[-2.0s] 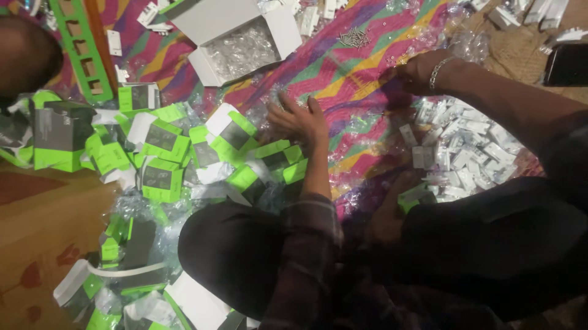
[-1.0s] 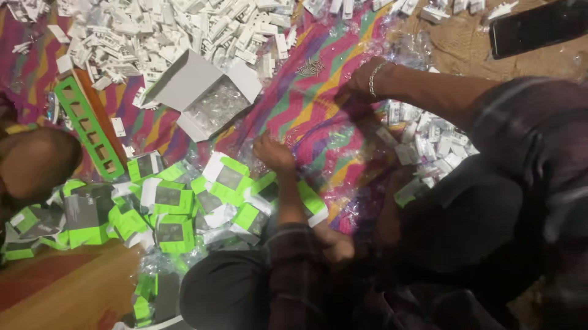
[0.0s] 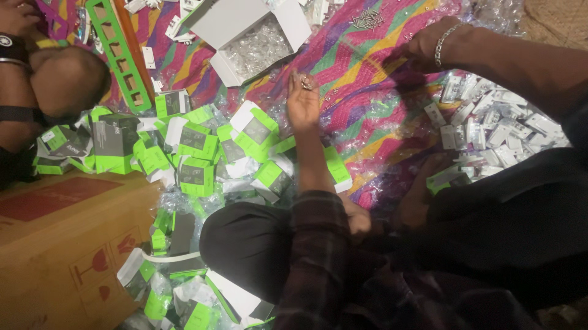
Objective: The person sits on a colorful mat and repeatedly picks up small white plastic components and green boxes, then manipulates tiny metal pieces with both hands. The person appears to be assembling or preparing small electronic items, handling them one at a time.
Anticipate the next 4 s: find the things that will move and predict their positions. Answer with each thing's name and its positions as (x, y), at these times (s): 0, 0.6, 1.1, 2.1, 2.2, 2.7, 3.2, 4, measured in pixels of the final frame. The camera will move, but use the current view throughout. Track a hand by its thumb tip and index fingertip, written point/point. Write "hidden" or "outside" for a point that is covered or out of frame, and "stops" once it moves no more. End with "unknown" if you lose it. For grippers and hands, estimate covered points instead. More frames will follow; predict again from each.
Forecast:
handful of small metal screws: (306, 83) (307, 95) (361, 79) (360, 59) (358, 61) (360, 64) (358, 64) (374, 74)
left hand: (296, 72)/(293, 62) (293, 77)/(295, 80) (357, 57)/(366, 52) (345, 43)/(352, 43) (344, 44)/(351, 43) (344, 47)/(353, 50) (342, 47)/(351, 52) (368, 47)/(375, 41)
right hand: (409, 68)/(390, 57) (404, 71)/(386, 62) (357, 67)/(355, 56) (370, 58)/(378, 63) (368, 61)/(376, 63) (369, 72)/(382, 69) (370, 80)/(382, 76) (380, 73)/(381, 60)

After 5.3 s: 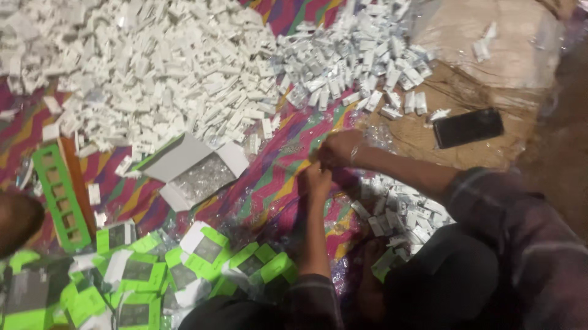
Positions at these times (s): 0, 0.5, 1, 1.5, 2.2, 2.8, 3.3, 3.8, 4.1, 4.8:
left hand: (327, 165)/(323, 168) (331, 161)/(330, 166) (326, 161)/(323, 161) (312, 159)/(316, 170) (308, 160)/(313, 165) (313, 154)/(320, 153) (321, 160)/(322, 155) (325, 168)/(328, 174) (326, 171)/(324, 173) (321, 164)/(321, 169)

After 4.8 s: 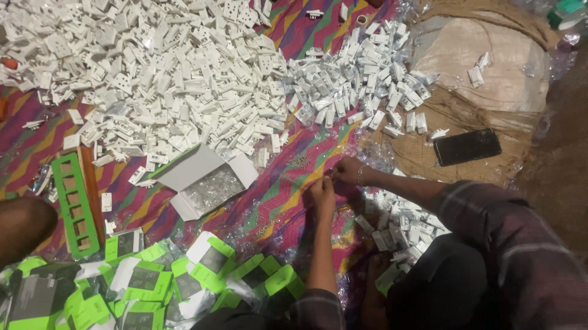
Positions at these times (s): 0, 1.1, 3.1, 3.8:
left hand: (327, 177)/(327, 183) (312, 172)/(316, 179) (329, 180)/(330, 187) (328, 178)/(329, 187)
right hand: (327, 176)/(332, 176) (343, 172)/(337, 169) (331, 185)/(322, 175) (330, 186)/(321, 174)

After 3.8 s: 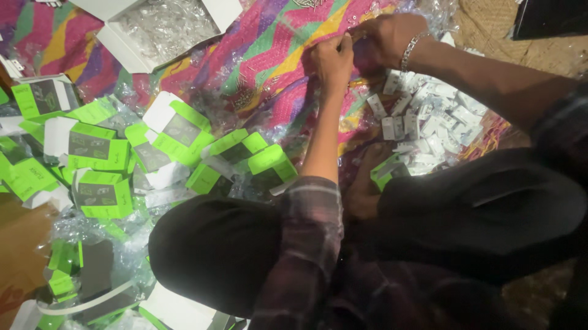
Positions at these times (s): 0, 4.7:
left hand: (347, 31)/(344, 46) (355, 32)/(353, 38)
right hand: (354, 47)/(344, 24) (333, 53)/(333, 43)

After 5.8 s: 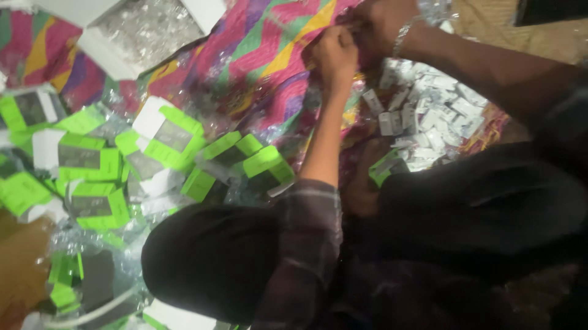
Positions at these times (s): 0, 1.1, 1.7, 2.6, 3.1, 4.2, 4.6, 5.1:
handful of small metal screws: hidden (343, 34) (356, 20) hidden hidden hidden hidden (346, 24)
left hand: (344, 29)/(345, 32) (339, 14)/outside (355, 22)/(356, 18) (353, 35)/(350, 41) (351, 37)/(347, 43) (347, 37)/(347, 39) (354, 31)/(354, 32) (336, 12)/(344, 25)

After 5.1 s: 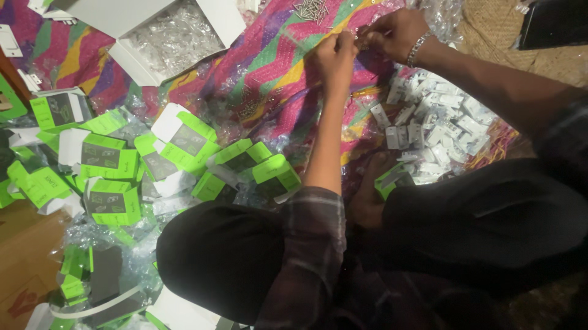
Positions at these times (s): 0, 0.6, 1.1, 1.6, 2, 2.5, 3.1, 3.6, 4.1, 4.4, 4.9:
left hand: (346, 31)/(353, 43) (337, 27)/(354, 21) (364, 38)/(368, 39) (356, 48)/(356, 40) (356, 45)/(356, 45) (353, 50)/(354, 46) (351, 49)/(352, 44) (337, 27)/(344, 23) (351, 30)/(354, 34) (353, 38)/(361, 37) (357, 50)/(357, 49)
right hand: (355, 35)/(354, 27) (353, 59)/(352, 42) (351, 22)/(359, 26) (363, 50)/(357, 34) (357, 51)/(354, 34) (357, 50)/(356, 37) (360, 65)/(348, 35) (347, 44)/(344, 29) (353, 45)/(354, 33) (356, 56)/(351, 41) (355, 48)/(355, 35)

